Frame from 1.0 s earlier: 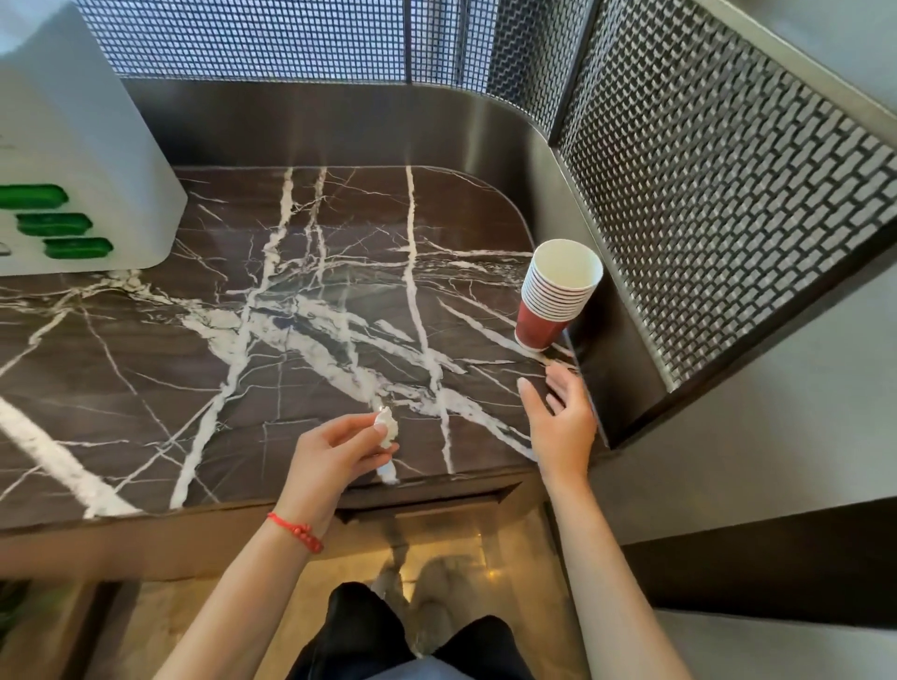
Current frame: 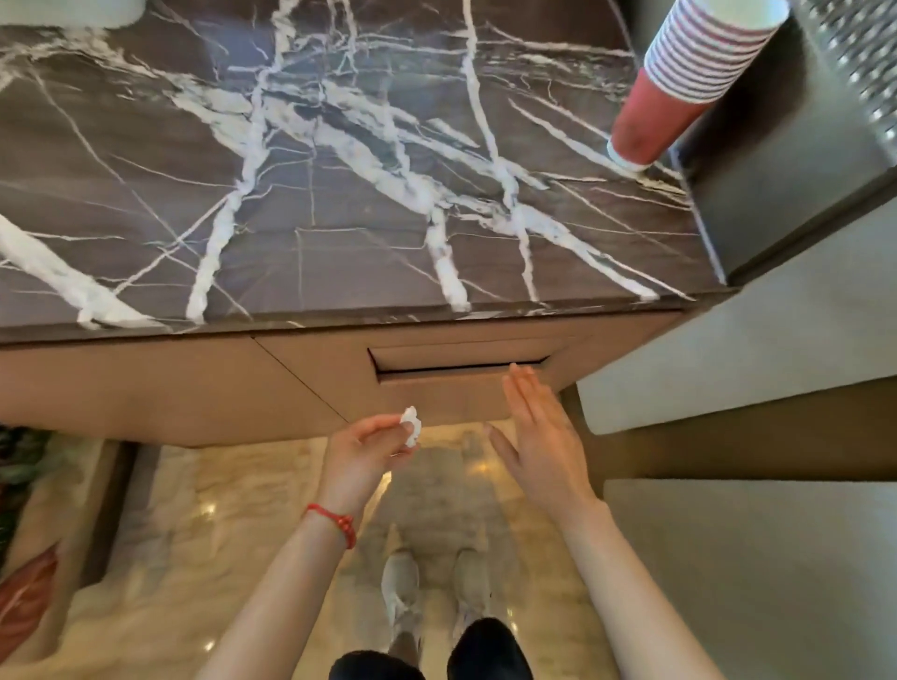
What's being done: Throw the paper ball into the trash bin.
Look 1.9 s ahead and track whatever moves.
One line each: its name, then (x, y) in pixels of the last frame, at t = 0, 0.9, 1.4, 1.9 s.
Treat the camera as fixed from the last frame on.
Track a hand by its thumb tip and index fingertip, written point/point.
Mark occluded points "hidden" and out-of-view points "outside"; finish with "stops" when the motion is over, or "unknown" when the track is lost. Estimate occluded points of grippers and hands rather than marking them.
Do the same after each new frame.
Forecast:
crumpled white paper ball: (411, 426) (446, 376) (448, 351) hidden
brown wooden trash bin flap: (460, 355) (473, 333) stops
left hand: (411, 423)/(412, 420) (443, 376)/(447, 370) (450, 348)/(449, 347) (441, 359)/(444, 358)
right hand: (488, 422)/(507, 375) (482, 380)/(498, 343) (474, 375)/(496, 331) (474, 390)/(495, 345)

